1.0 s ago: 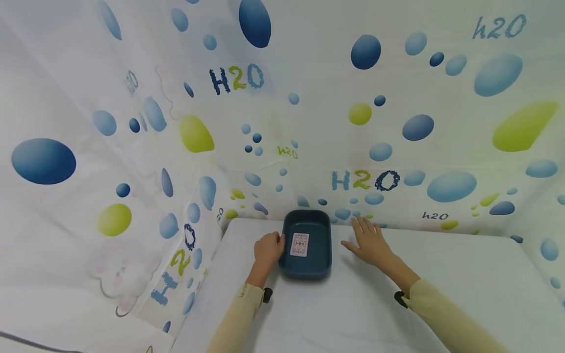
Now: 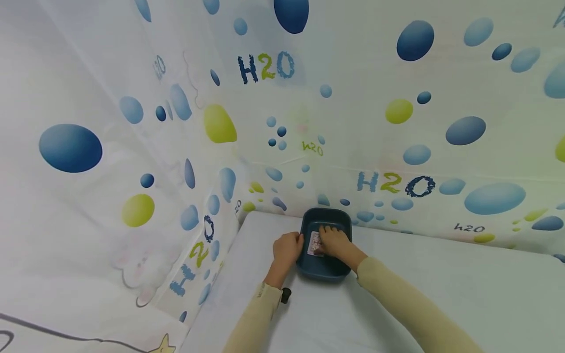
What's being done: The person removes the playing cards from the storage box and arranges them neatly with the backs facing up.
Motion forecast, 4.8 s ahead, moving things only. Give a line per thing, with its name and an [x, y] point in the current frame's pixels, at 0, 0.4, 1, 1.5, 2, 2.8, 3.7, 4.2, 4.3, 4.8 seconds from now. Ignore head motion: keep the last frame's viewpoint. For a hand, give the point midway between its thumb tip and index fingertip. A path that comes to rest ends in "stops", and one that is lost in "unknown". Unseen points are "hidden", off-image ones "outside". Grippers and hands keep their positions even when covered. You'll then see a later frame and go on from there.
red-backed playing card: [315, 243] [315, 243] [315, 241] [316, 240] [322, 238] [352, 241] [371, 250] stops
right hand: [311, 240] [310, 243] [310, 236] [312, 233] [320, 232] [347, 235] [366, 244] [366, 250] [366, 251] [363, 233]

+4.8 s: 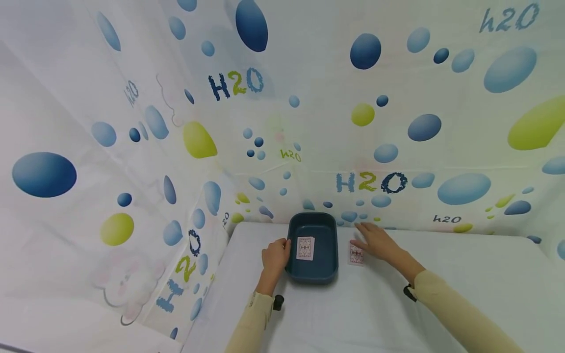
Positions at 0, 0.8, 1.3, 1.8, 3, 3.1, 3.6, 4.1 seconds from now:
red-backed playing card: [305, 248] [305, 248] [305, 248] [303, 247] [304, 238] [307, 237] [326, 235] [354, 240]
right hand: [347, 233] [307, 230] [295, 240] [298, 244] [300, 231] [302, 230] [322, 228] [349, 233]

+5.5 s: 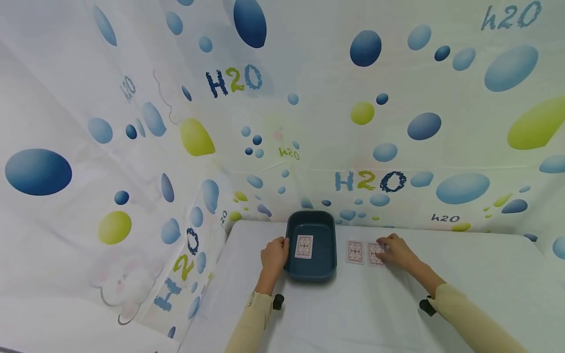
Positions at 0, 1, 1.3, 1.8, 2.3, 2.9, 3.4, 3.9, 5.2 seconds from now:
red-backed playing card: [304, 246] [304, 246] [304, 246] [304, 246] [301, 245] [300, 243] [300, 243] [319, 236] [383, 255]
right hand: [370, 249] [343, 224] [321, 225] [300, 239] [299, 244] [297, 241] [297, 236] [317, 229] [380, 247]

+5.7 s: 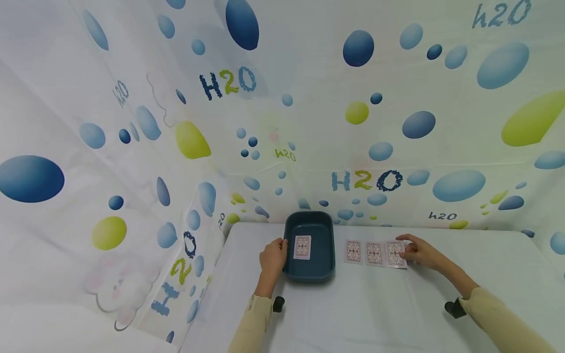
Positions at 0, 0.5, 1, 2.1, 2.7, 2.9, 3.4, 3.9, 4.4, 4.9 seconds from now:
red-backed playing card: [302, 247] [302, 247] [302, 247] [302, 247] [302, 247] [300, 247] [299, 246] [306, 240] [366, 240] [415, 254]
right hand: [390, 247] [390, 249] [392, 244] [306, 231] [297, 244] [297, 244] [293, 240] [302, 232] [362, 232] [409, 246]

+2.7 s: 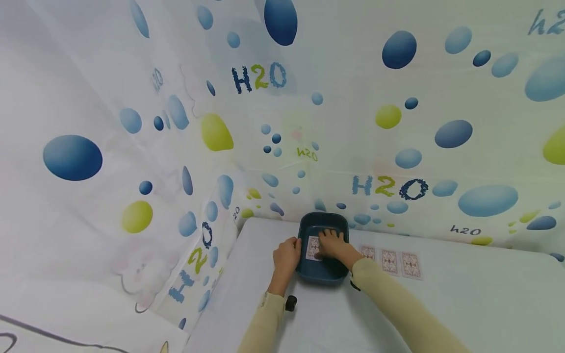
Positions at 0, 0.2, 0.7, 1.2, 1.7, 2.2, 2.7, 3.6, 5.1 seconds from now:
red-backed playing card: [313, 248] [313, 248] [313, 247] [322, 242] [384, 247] [434, 265] [436, 269] stops
right hand: [310, 245] [311, 245] [307, 240] [318, 234] [380, 238] [427, 257] [429, 263] [348, 231] [310, 236]

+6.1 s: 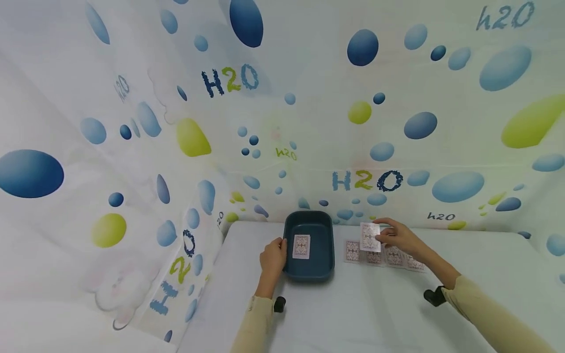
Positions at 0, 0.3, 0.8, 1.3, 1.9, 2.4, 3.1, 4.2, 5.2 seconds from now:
red-backed playing card: [370, 237] [402, 248] [421, 254] [438, 258] [440, 260] [436, 263] stops
red-backed playing card: [301, 246] [301, 246] [301, 246] [301, 246] [301, 246] [301, 246] [301, 246] [299, 244] [319, 237]
right hand: [369, 229] [398, 239] [416, 246] [431, 249] [435, 254] [416, 243] [299, 238] [295, 238] [317, 231]

